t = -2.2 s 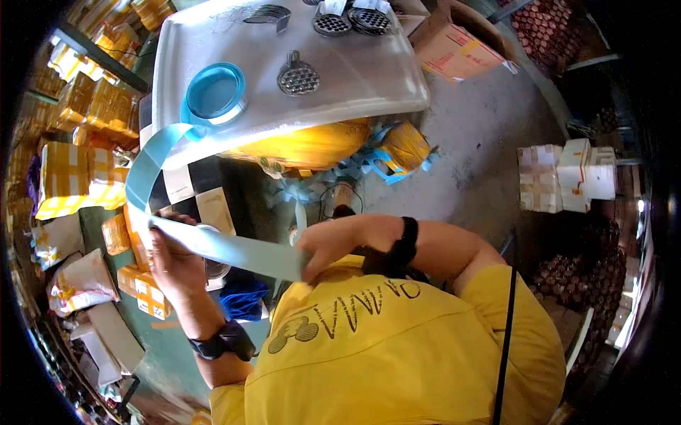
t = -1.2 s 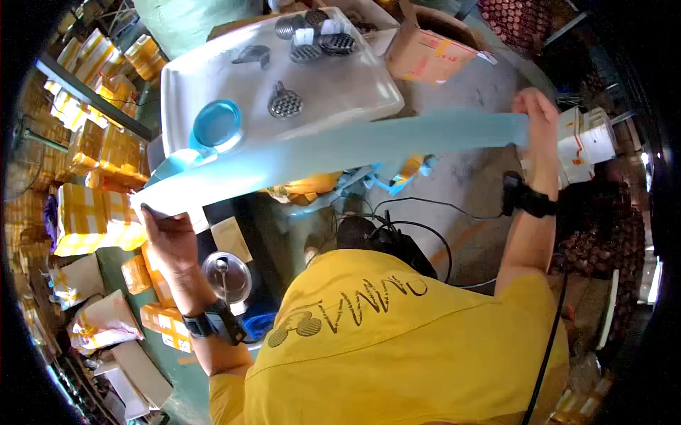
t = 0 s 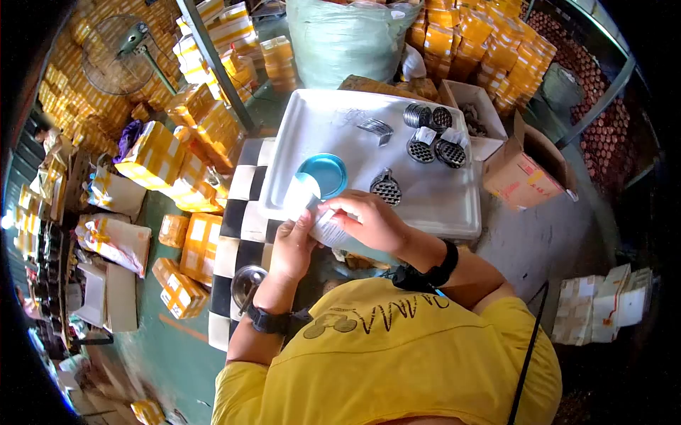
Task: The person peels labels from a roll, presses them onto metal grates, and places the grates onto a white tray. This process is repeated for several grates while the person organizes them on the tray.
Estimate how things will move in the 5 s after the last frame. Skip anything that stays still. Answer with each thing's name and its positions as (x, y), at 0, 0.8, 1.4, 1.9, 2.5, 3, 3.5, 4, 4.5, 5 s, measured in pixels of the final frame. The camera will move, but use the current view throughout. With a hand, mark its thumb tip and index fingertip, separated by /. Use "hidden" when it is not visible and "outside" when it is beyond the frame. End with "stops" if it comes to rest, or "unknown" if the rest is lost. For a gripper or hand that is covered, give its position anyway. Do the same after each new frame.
label roll with blue backing strip: (319, 178) (317, 175) (331, 173) (337, 171) (319, 176) (326, 171) stops
round perforated metal grate: (385, 191) (385, 191) (385, 191) (385, 191) (385, 191) (385, 191) (386, 186) (389, 177) (395, 202) (391, 210)
white adhesive label: (329, 228) (323, 215) (382, 204) (403, 213) (437, 152) (438, 170) (433, 167) (421, 153) (412, 166) (407, 180)
left hand: (304, 211)/(319, 210) (311, 200)/(319, 212) (357, 187)/(360, 186) (376, 189)/(387, 187) (331, 228)/(325, 229) (381, 192)/(369, 181) (377, 178)/(375, 174) (384, 165)/(387, 164) (394, 186)/(402, 185) (398, 191)/(403, 185)
right hand: (336, 219)/(325, 205) (332, 208)/(332, 200) (407, 201)/(412, 195) (414, 204)/(411, 195) (451, 159)/(449, 161) (450, 173)/(454, 168) (444, 172)/(441, 170) (434, 158)/(427, 147) (425, 167)/(413, 152) (418, 176)/(403, 160)

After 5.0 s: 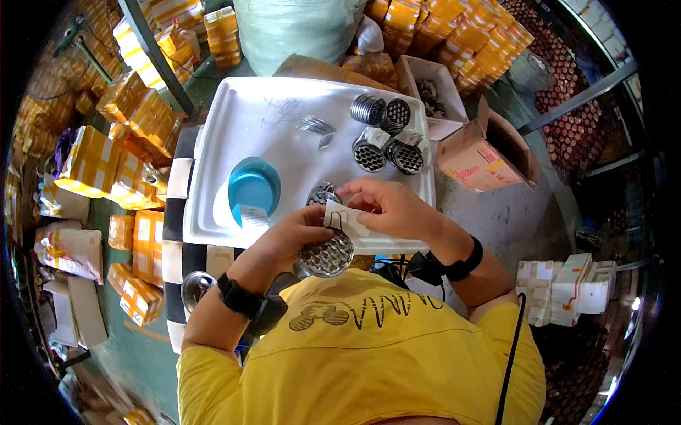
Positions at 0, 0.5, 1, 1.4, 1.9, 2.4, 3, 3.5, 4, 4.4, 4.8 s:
round perforated metal grate: (327, 253) (321, 246) (321, 247) (331, 237) (328, 232) (326, 224) (333, 232) (337, 242) (356, 252) (391, 194) (389, 196)
white adhesive label: (346, 219) (347, 216) (334, 207) (333, 197) (326, 191) (325, 177) (337, 187) (330, 208) (354, 226) (376, 201) (395, 178)
left hand: (335, 232)/(342, 218) (329, 223)/(336, 218) (328, 223)/(336, 218) (317, 216)/(331, 208) (316, 213)/(332, 204) (316, 195)/(323, 198) (323, 202)/(325, 202) (325, 223)/(322, 222) (336, 241)/(335, 237) (303, 219)/(301, 213) (238, 246)/(228, 241)
right hand: (360, 217)/(342, 193) (370, 215)/(349, 182) (352, 214)/(346, 210) (342, 194)/(346, 188) (337, 184)/(339, 181) (328, 184)/(329, 163) (338, 191)/(339, 183) (336, 219)/(336, 210) (359, 225)/(355, 220) (394, 177)/(393, 169) (315, 228)/(311, 221)

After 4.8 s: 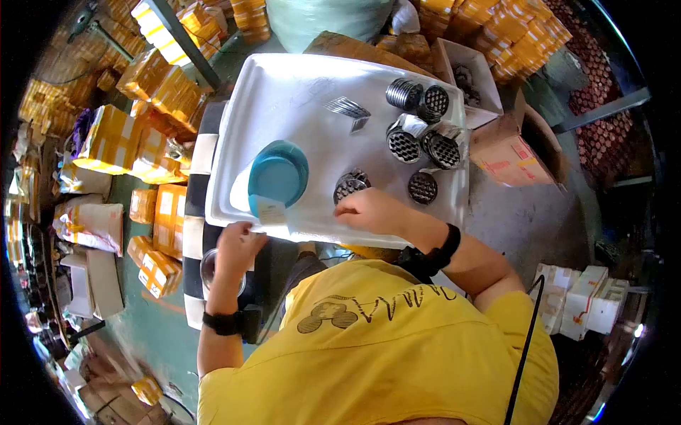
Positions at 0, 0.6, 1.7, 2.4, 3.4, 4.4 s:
round perforated metal grate: (351, 188) (351, 188) (351, 188) (351, 188) (357, 213) (356, 243)
white adhesive label: hidden (312, 239) (309, 230) (404, 184) (404, 183) (379, 204)
left hand: (260, 233)/(250, 226) (279, 204)/(299, 203) (281, 203)/(298, 197) (287, 231)/(271, 224) (352, 196)/(353, 193) (360, 228)/(360, 221)
right hand: (342, 221)/(338, 213) (300, 217)/(291, 209) (312, 215)/(308, 208) (420, 188)/(425, 183) (416, 192)/(416, 180) (395, 210)/(390, 196)

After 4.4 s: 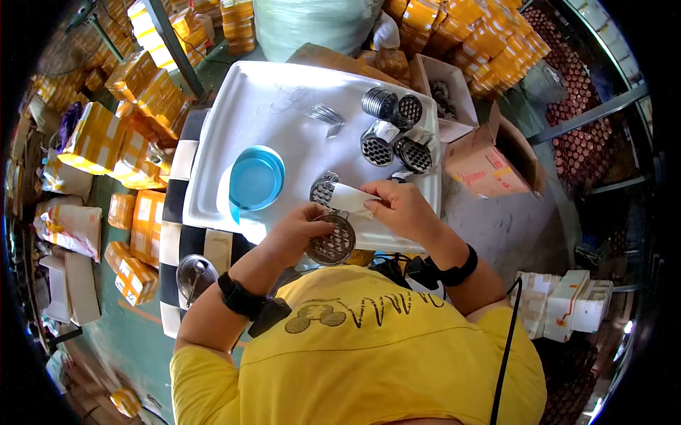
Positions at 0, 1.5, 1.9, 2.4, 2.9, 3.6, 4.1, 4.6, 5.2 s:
round perforated metal grate: (330, 239) (321, 245) (325, 241) (331, 237) (329, 237) (320, 230) (332, 233) (335, 237) (343, 241)
white adhesive label: (352, 199) (342, 217) (332, 205) (328, 201) (323, 200) (324, 191) (336, 188) (338, 192) (336, 205)
left hand: (333, 223)/(334, 218) (329, 225)/(337, 218) (319, 219)/(329, 212) (321, 220)/(328, 209) (320, 223)/(325, 211) (310, 206)/(313, 205) (320, 209)/(324, 207) (322, 207)/(324, 196) (330, 213)/(330, 216)
right hand: (367, 204)/(363, 192) (362, 219)/(345, 221) (348, 213)/(347, 207) (342, 198)/(344, 194) (338, 199)/(340, 196) (341, 194)/(344, 156) (333, 200)/(334, 192) (334, 202)/(344, 197) (339, 205)/(339, 208)

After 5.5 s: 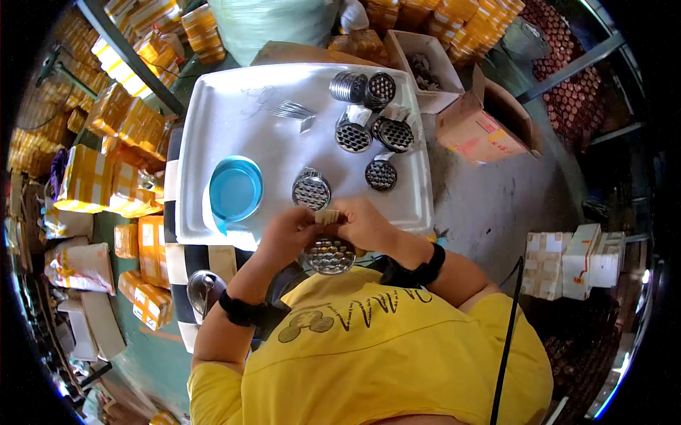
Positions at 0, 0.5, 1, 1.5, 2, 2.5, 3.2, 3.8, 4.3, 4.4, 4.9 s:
round perforated metal grate: (330, 254) (380, 200) (384, 179) (384, 179) (384, 179) (384, 179) (384, 179) hidden hidden hidden hidden
round perforated metal grate: (311, 192) (311, 192) (311, 192) (311, 192) (311, 192) (311, 192) (309, 192) (303, 236) (302, 234) (304, 234) (304, 239)
white adhesive label: (327, 217) (381, 175) (381, 158) (381, 158) (381, 158) hidden hidden hidden hidden hidden hidden
white adhesive label: hidden hidden hidden (265, 244) (269, 234) (365, 156) (411, 165) (323, 201) (320, 206) (327, 204) (320, 209)
left hand: (318, 226)/(316, 222) (293, 207)/(293, 207) (227, 247)/(222, 248) (242, 230)/(253, 224) (242, 212)/(258, 209) (262, 202)/(252, 207) (288, 180)/(293, 176) (305, 214)/(313, 201) (305, 213)/(313, 207) (307, 213)/(315, 207) (306, 217)/(316, 215)
right hand: (329, 227)/(326, 218) (389, 173)/(390, 168) (305, 218)/(304, 213) (263, 233)/(260, 216) (266, 216)/(265, 211) (381, 162)/(388, 157) (424, 175)/(423, 162) (339, 201)/(321, 177) (334, 211)/(318, 183) (343, 204)/(325, 177) (340, 207)/(336, 209)

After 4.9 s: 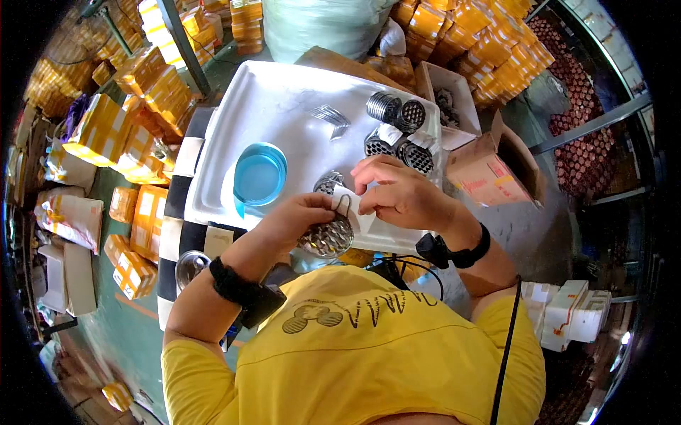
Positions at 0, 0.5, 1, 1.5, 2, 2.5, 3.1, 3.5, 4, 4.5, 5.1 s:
round perforated metal grate: (327, 234) (334, 236) (337, 235) (339, 230) (341, 227) (337, 214) (341, 215) (346, 220) (341, 227) (347, 246) (400, 215)
white adhesive label: (351, 207) (348, 201) (345, 192) (341, 191) (341, 189) (341, 174) (344, 169) (344, 176) (345, 184) (351, 213) (402, 193)
left hand: (334, 213)/(342, 213) (339, 213)/(348, 211) (330, 210)/(338, 203) (329, 204)/(338, 199) (335, 200)/(342, 197) (331, 187)/(335, 184) (331, 188)/(336, 185) (339, 192)/(340, 185) (341, 186)/(338, 187) (350, 209)/(343, 211) (289, 180)/(292, 185)
right hand: (372, 208)/(371, 208) (366, 218)/(368, 213) (356, 191)/(360, 183) (352, 184)/(357, 180) (354, 181)/(357, 177) (352, 175)/(370, 123) (346, 172)/(347, 166) (348, 174)/(349, 175) (343, 202)/(342, 194) (353, 217)/(355, 213) (407, 191)/(409, 185)

